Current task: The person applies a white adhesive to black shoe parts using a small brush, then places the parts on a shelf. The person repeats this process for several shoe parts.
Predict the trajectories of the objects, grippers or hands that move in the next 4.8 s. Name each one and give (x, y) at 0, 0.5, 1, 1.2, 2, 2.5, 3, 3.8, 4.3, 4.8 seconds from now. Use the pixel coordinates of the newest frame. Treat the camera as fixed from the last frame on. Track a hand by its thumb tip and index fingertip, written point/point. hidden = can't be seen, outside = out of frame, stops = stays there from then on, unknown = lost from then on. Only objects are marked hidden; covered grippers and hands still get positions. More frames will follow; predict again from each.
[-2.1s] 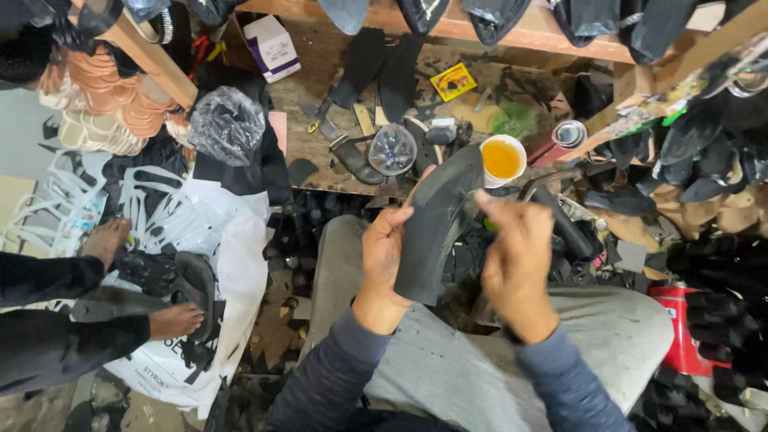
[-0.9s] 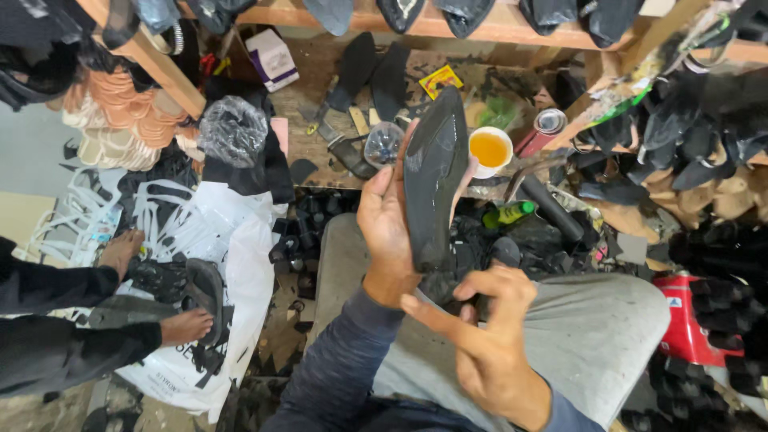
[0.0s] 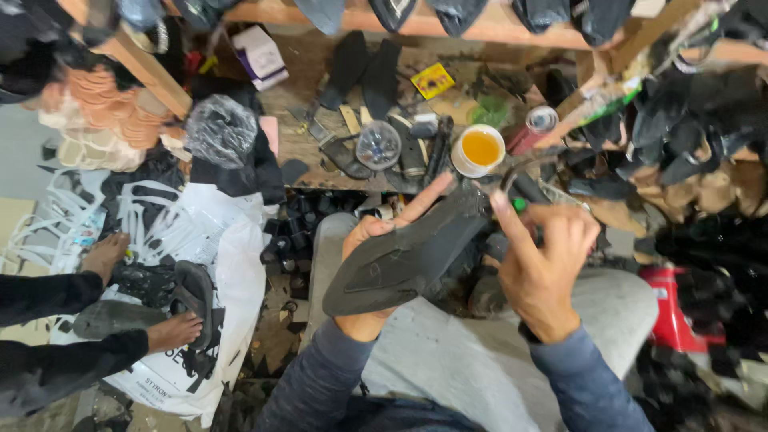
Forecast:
black pointed shoe sole: (408, 252) (395, 231) (391, 231) (410, 220) (436, 216) (445, 229) (432, 239) (523, 250) (726, 151) (729, 127)
left hand: (376, 226)/(448, 178) (366, 204)/(405, 161) (357, 208)/(399, 178) (376, 205)/(424, 170) (395, 209)/(444, 153) (411, 214)/(455, 163) (397, 226)/(454, 179) (509, 213)/(541, 222) (738, 116)/(732, 126) outside/(754, 106)
right hand: (517, 235)/(490, 200) (466, 248)/(447, 239) (501, 173)/(490, 157) (500, 216)/(483, 182) (473, 290)/(434, 249) (497, 253)/(456, 207) (534, 227)/(493, 175) (657, 225)/(727, 217) (632, 233)/(656, 243) (634, 228)/(644, 229)

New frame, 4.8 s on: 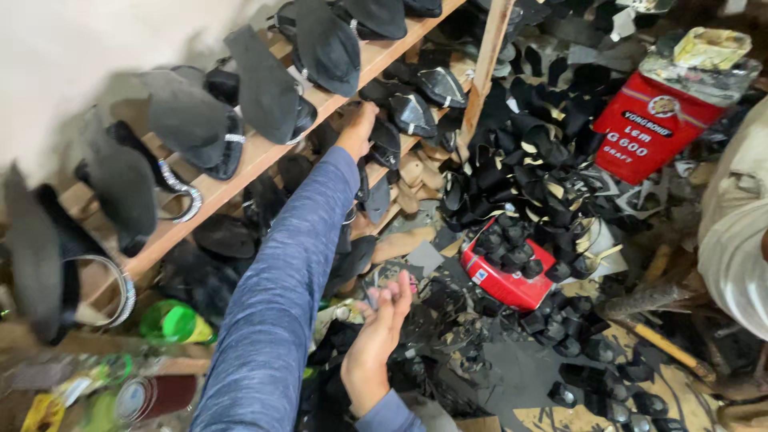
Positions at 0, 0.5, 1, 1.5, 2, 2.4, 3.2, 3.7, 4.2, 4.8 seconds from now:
left hand: (380, 100)/(381, 105) (263, 425)/(273, 385) outside (71, 404)/(21, 424) outside outside outside outside outside outside
right hand: (387, 295)/(402, 275) (366, 277)/(388, 254) outside/(229, 389) outside outside/(197, 427) (230, 382)/(192, 377) outside outside outside outside

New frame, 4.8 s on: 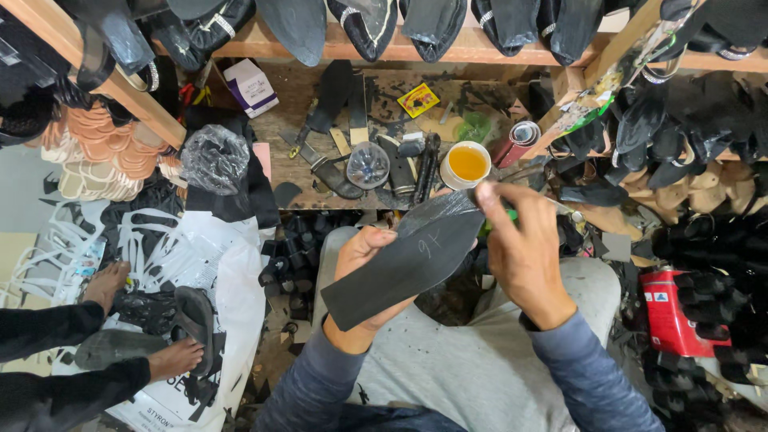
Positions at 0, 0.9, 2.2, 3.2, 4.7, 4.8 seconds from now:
black pointed shoe sole: (406, 259) (406, 217) (450, 205) (464, 188) (437, 246) (437, 247)
left hand: (384, 238)/(428, 220) (380, 213)/(402, 195) (426, 204)/(449, 172) (435, 187)/(468, 149) (398, 217)/(469, 174) (404, 217)/(472, 178)
right hand: (505, 224)/(483, 188) (453, 262)/(418, 238) (494, 258)/(481, 203) (487, 287)/(457, 244) (513, 256)/(487, 224) (523, 243)/(502, 199)

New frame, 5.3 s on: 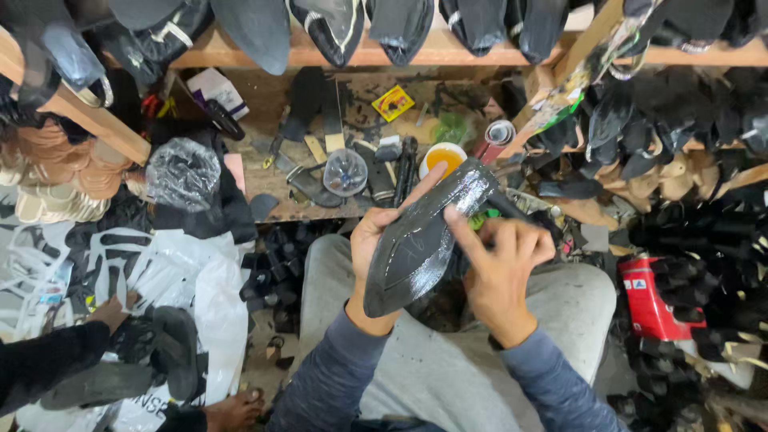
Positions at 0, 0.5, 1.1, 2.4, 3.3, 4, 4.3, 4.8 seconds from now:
black pointed shoe sole: (425, 238) (398, 218) (391, 228) (419, 229) (434, 246) (542, 243) (624, 202) (709, 119)
left hand: (383, 214)/(443, 169) (362, 199)/(393, 155) (360, 207)/(393, 176) (388, 200)/(429, 167) (406, 221)/(449, 194) (482, 260)/(498, 248) (558, 226)/(576, 209) (677, 145)/(696, 128)
right hand: (478, 255)/(451, 216) (427, 267)/(442, 266) (469, 190)/(459, 183) (474, 225)/(434, 198) (478, 253)/(446, 227) (619, 227)/(631, 200) (678, 255)/(648, 233) (635, 248)/(631, 244)

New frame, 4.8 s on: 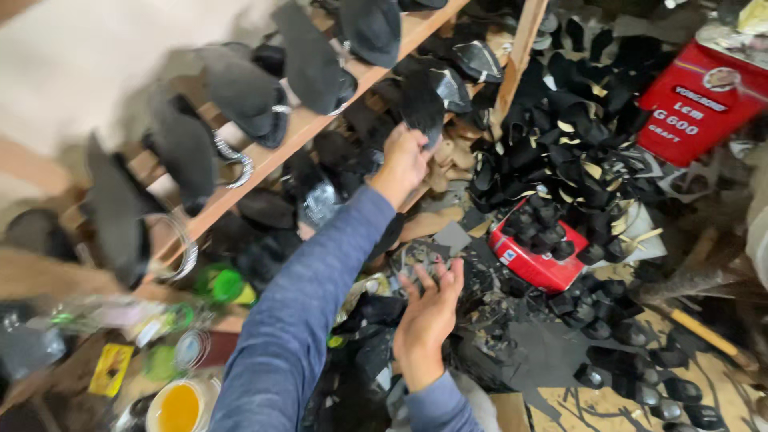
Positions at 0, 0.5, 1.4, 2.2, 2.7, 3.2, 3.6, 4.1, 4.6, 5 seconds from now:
black pointed shoe sole: (421, 106) (432, 79) (422, 94) hidden hidden hidden hidden hidden hidden hidden
black pointed shoe sole: outside outside outside (50, 416) outside outside outside outside outside outside
left hand: (424, 138)/(425, 113) (443, 75)/(441, 74) outside/(212, 425) (101, 396)/(63, 404) outside outside outside outside outside outside
right hand: (450, 278)/(456, 258) (446, 286)/(446, 267) (354, 276)/(382, 244) outside/(273, 397) outside/(260, 390) outside (235, 377)/(222, 341) outside outside outside

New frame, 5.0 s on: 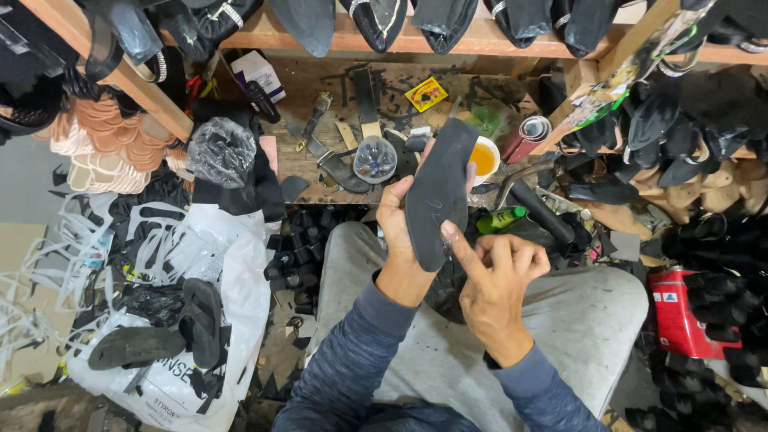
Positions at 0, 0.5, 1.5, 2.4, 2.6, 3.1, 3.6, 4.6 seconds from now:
black pointed shoe sole: (439, 194) (413, 219) (418, 234) (400, 216) (404, 206) (433, 193) (437, 186) (426, 247)
left hand: (405, 178)/(436, 139) (382, 170)/(406, 151) (395, 226)/(430, 203) (382, 213)/(400, 195) (387, 207)/(404, 180) (410, 196)/(433, 159) (413, 191)/(433, 155) (402, 214)/(463, 185)
right hand: (480, 261)/(447, 227) (451, 293)/(468, 198) (485, 246)/(452, 221) (494, 178)/(477, 162) (500, 192)/(483, 182) (487, 244)/(464, 210) (466, 270)/(430, 242) (521, 222)/(519, 170)

